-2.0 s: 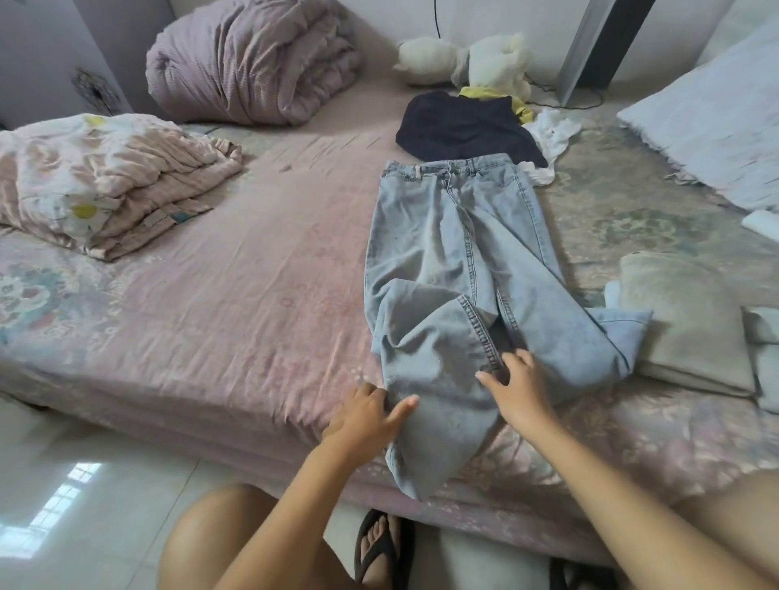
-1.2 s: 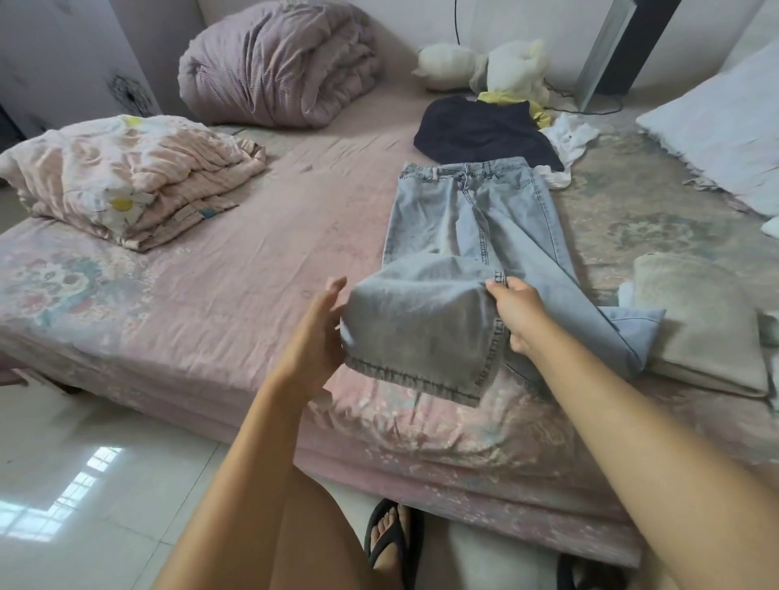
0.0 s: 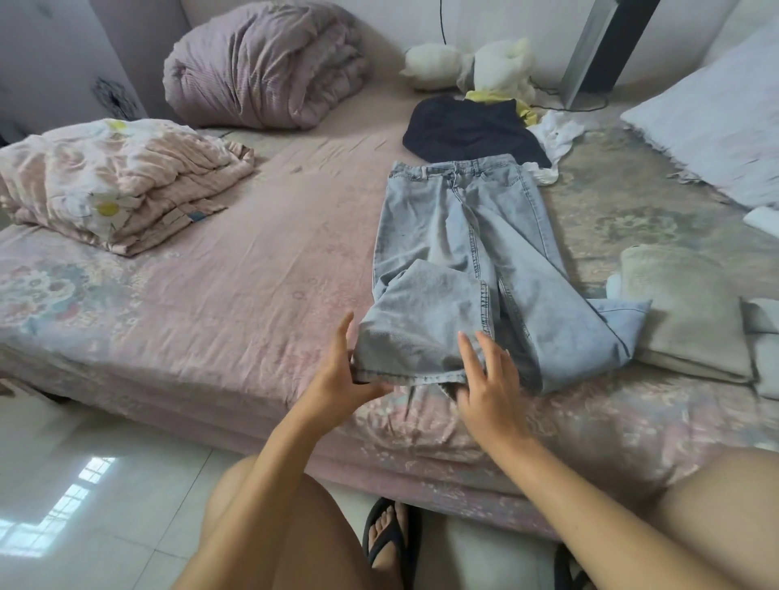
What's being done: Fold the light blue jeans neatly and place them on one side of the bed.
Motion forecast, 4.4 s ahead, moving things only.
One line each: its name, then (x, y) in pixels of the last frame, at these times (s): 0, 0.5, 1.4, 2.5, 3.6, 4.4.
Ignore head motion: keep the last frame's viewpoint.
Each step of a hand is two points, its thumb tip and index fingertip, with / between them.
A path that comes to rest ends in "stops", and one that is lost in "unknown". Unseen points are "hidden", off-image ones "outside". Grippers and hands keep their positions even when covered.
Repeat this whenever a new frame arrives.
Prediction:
light blue jeans: (465, 274) (473, 284) (467, 391) (470, 395) (462, 321) (463, 320)
left hand: (388, 389)/(358, 310) (335, 349)/(346, 306) outside outside (476, 440)/(466, 420) (479, 437)/(474, 428)
right hand: (472, 388)/(467, 335) (531, 398)/(516, 360) outside outside (577, 336)/(582, 341) (582, 348)/(591, 351)

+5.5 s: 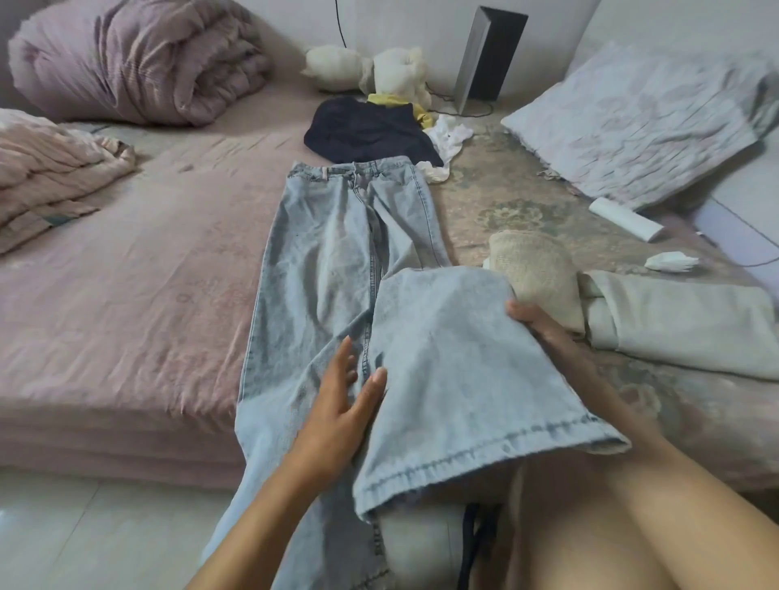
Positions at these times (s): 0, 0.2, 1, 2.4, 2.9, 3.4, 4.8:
light blue jeans: (371, 322) (370, 326) (357, 351) (397, 369) (387, 351) (383, 286) (364, 268)
left hand: (385, 374)/(361, 336) (417, 446)/(379, 356) (355, 465)/(359, 420) outside (410, 482)/(410, 471) (375, 257)/(373, 263) (408, 292)/(401, 275)
right hand: (502, 306)/(473, 318) (512, 306)/(484, 305) (537, 496)/(524, 460) (665, 568)/(644, 584) (613, 492)/(594, 454) (484, 251)/(489, 258) (423, 285)/(428, 266)

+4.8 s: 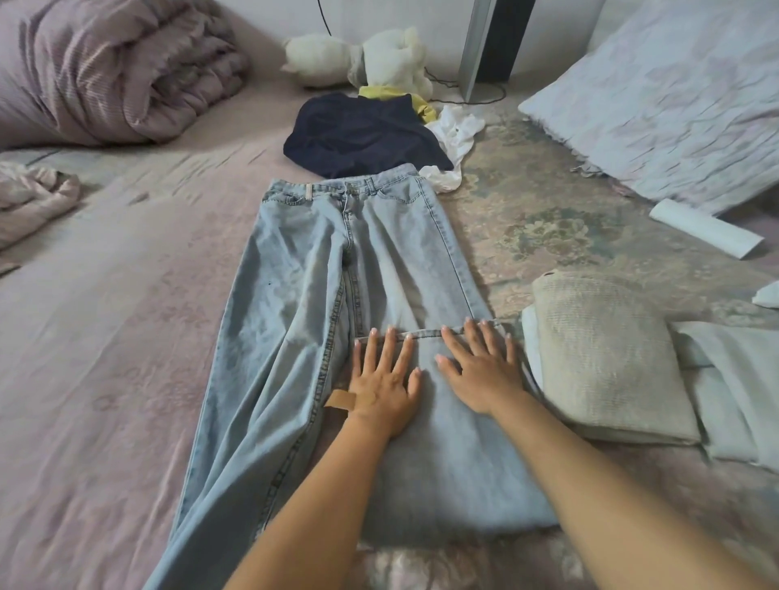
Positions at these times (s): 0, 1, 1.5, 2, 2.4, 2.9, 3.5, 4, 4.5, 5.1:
light blue jeans: (359, 322) (339, 353) (339, 353) (333, 376) (336, 387) (338, 390) (381, 357) (369, 357) (367, 347) (367, 335)
left hand: (420, 370)/(409, 337) (383, 493)/(379, 469) outside outside unknown
right hand: (440, 354)/(445, 322) (409, 430)/(394, 395) outside outside outside outside (329, 330)/(338, 347) (336, 320)/(344, 338) (339, 343)/(357, 327) (277, 509)/(294, 508)

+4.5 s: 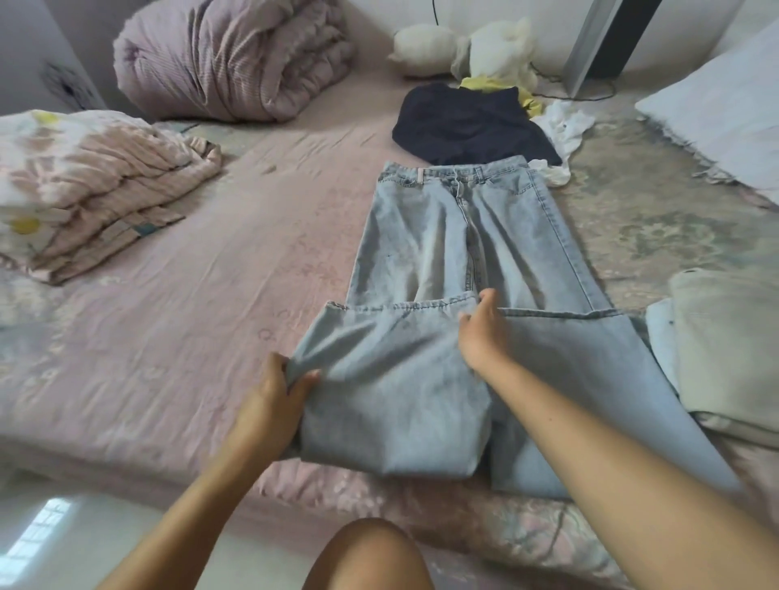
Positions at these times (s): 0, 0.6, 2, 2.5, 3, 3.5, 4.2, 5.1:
light blue jeans: (453, 328) (460, 316) (461, 338) (468, 342) (482, 338) (491, 337) (476, 321) (490, 310)
left hand: (315, 367)/(295, 375) (285, 449)/(267, 471) (330, 311)/(324, 326) (321, 296)/(318, 307) (386, 333)/(390, 295) (373, 345)/(368, 308) (317, 385)/(320, 384) (674, 395)/(647, 366)
right hand: (466, 312)/(480, 300) (431, 437)/(444, 440) (465, 325)/(476, 334) (474, 312)/(476, 322) (400, 343)/(418, 316) (389, 371)/(409, 346) (291, 453)/(326, 388) (705, 424)/(704, 438)

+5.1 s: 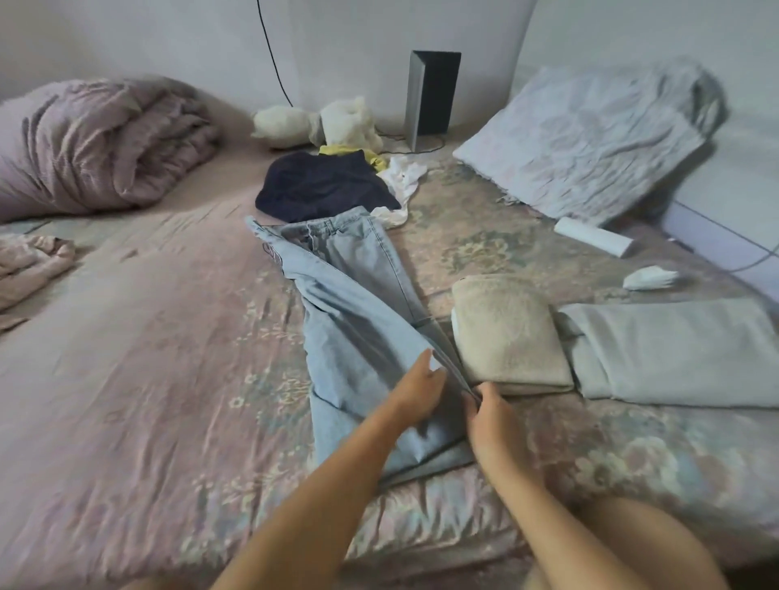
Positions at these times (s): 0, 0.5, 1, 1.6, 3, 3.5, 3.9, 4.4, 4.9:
light blue jeans: (365, 341) (369, 355) (369, 351) (270, 371) (331, 309) (342, 275) (330, 291) (318, 328) (317, 339)
left hand: (443, 375)/(433, 358) (402, 479)/(396, 431) (362, 472)/(385, 450) (129, 445)/(159, 426) (318, 319)/(308, 312) (305, 311)/(293, 284) (308, 289)/(307, 264) (363, 336)/(358, 326) (376, 321)/(375, 322)
right hand: (468, 391)/(472, 402) (499, 413)/(499, 431) (482, 429)/(486, 434) (245, 544)/(258, 537) (269, 263)/(274, 254) (277, 243)/(281, 240) (336, 204)/(343, 207) (374, 236)/(379, 240) (403, 232)/(411, 242)

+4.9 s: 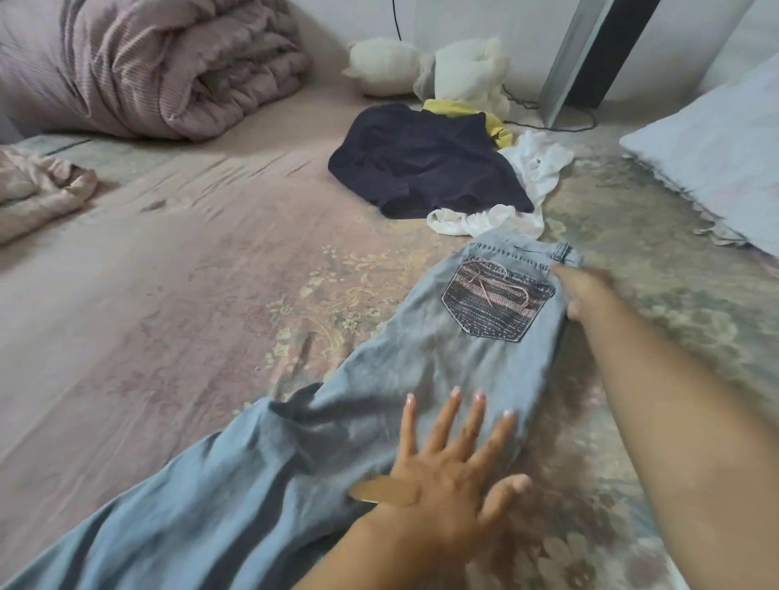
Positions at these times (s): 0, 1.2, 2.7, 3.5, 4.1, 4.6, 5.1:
light blue jeans: (371, 414) (395, 444) (299, 538) (305, 529) outside outside (376, 580)
left hand: (500, 468)/(485, 443) (257, 457)/(249, 411) outside outside/(79, 581) outside (150, 564)/(151, 507) (240, 509)/(237, 542)
right hand: (541, 259)/(548, 276) (338, 360)/(337, 345) outside outside unknown

